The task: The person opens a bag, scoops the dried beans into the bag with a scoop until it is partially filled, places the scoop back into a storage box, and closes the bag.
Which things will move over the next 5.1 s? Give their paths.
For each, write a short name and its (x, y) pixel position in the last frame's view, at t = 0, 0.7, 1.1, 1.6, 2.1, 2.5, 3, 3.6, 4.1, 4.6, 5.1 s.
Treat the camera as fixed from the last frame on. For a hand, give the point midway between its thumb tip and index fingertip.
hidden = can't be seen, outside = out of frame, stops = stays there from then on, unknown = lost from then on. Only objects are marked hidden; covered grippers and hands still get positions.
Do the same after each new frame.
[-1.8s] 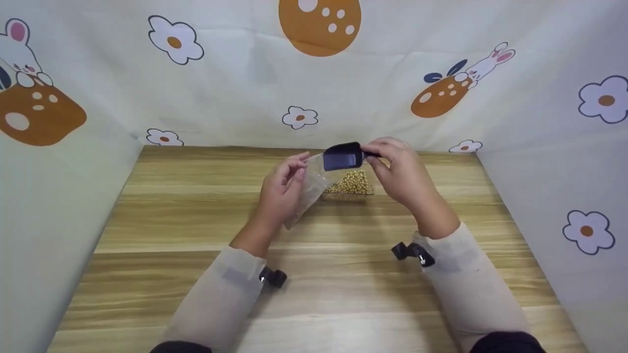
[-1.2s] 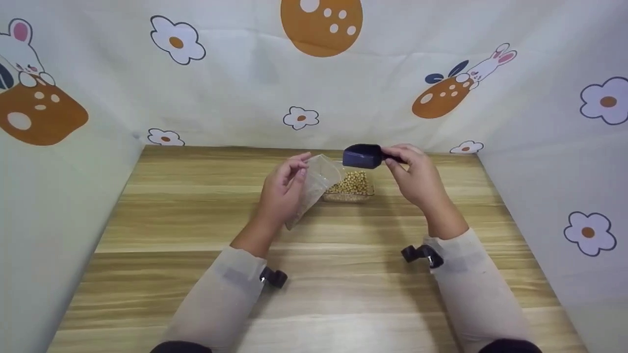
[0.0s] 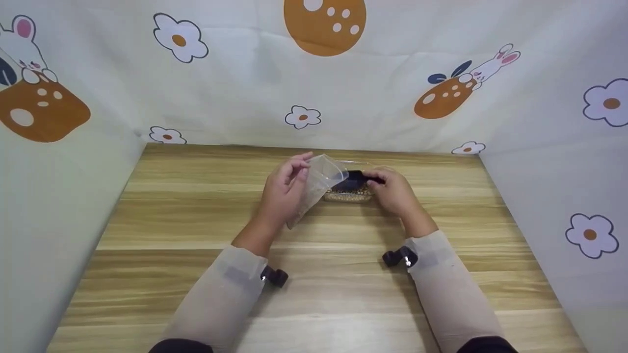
black plastic scoop: (354, 179) (353, 182) (375, 187) stops
translucent zip bag: (314, 187) (314, 187) (312, 186) (305, 186) (299, 189) (293, 187) (292, 188) (290, 190) stops
left hand: (305, 171) (304, 171) (303, 170) (295, 169) (295, 165) (277, 152) (277, 152) (269, 158) (272, 163) (264, 165) (263, 171)
right hand: (363, 180) (350, 170) (337, 173) (320, 169) (308, 170) (300, 178) (298, 179) (309, 172) (305, 177) (316, 173) (317, 173)

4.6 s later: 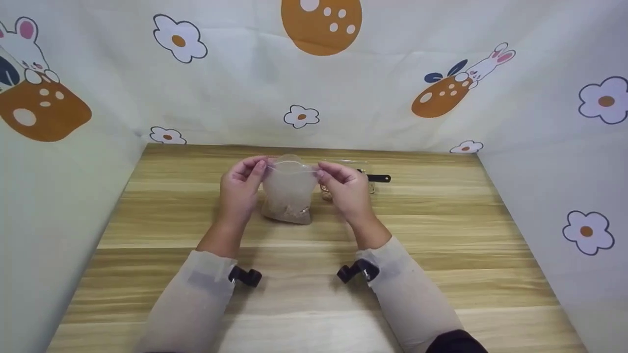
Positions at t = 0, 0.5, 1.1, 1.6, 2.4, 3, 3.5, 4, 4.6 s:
left hand: (263, 164) (262, 170) (268, 175) (264, 174) (272, 174) (274, 176) (277, 174) (283, 175) (282, 175)
right hand: (314, 172) (315, 171) (309, 175) (311, 175) (306, 176) (303, 177) (300, 177) (291, 176) (293, 175)

